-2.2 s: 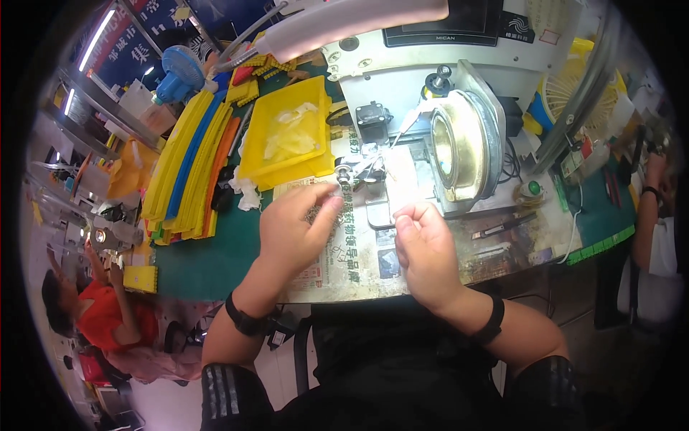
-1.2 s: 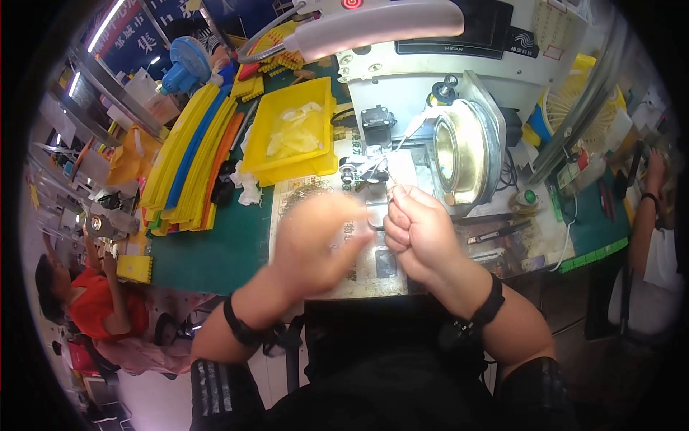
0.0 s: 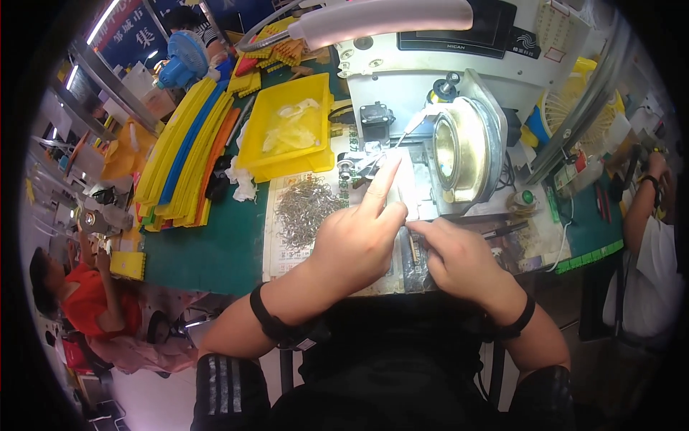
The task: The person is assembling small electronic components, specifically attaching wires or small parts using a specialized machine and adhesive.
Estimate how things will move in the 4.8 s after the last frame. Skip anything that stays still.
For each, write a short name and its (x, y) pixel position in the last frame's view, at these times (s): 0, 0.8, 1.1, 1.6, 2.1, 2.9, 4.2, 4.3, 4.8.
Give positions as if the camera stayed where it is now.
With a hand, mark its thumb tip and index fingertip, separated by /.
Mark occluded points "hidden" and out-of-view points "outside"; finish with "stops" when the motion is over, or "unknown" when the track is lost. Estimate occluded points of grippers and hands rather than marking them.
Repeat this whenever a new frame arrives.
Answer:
thin wooden glue applicator stick: (413, 244) (456, 223) (451, 205) (414, 224) (414, 236) stops
left hand: (390, 221)/(390, 218) (374, 230)/(379, 230) (372, 230)/(378, 229) (373, 235)/(379, 229) (370, 237)/(377, 233) (295, 159)/(294, 158) (320, 189)/(313, 179) (316, 188)/(310, 179) (318, 182)/(312, 173)
right hand: (436, 249)/(417, 225) (474, 256)/(472, 244) (470, 235)/(466, 225) (415, 263)/(420, 239) (494, 218)/(517, 179) (499, 216)/(514, 187) (468, 365)/(482, 319) (424, 428)/(418, 408) outside

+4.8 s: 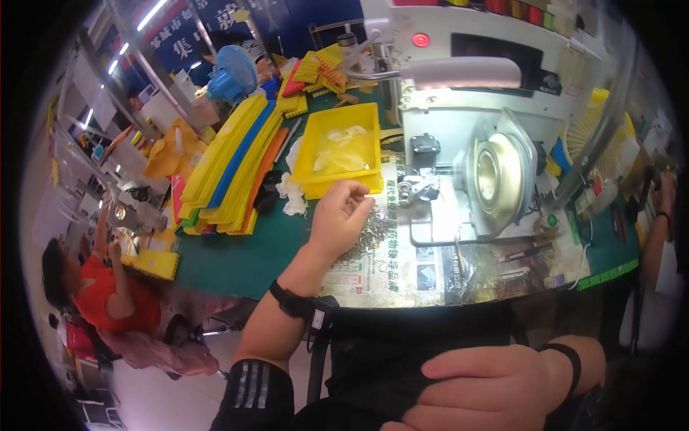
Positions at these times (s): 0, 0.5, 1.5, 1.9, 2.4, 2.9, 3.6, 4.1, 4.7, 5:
left hand: (369, 202)/(363, 193) (369, 203)/(364, 195) (367, 206)/(364, 201) (368, 208)/(364, 205) (372, 207)/(367, 204) (375, 211)/(371, 208) (367, 210)/(362, 206) (376, 215)/(372, 212) stops
right hand: (410, 426)/(401, 418) (389, 421)/(377, 420) (383, 430)/(367, 421) (445, 417)/(461, 421) outside outside outside outside outside outside

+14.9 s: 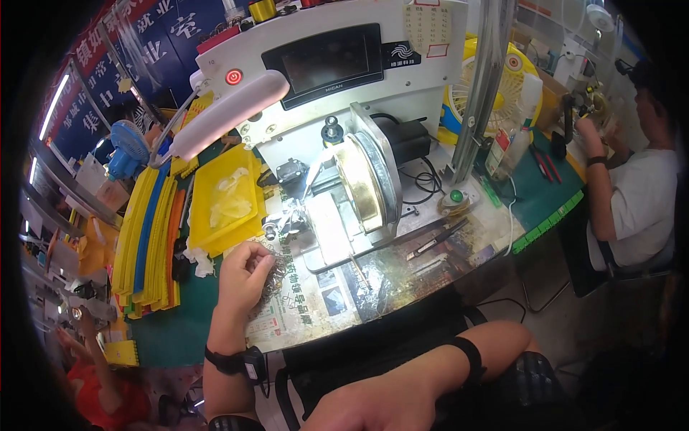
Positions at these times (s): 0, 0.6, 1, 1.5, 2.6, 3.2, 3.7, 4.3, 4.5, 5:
right hand: outside outside outside outside outside outside (428, 278)/(432, 266) (413, 230)/(417, 226) stops

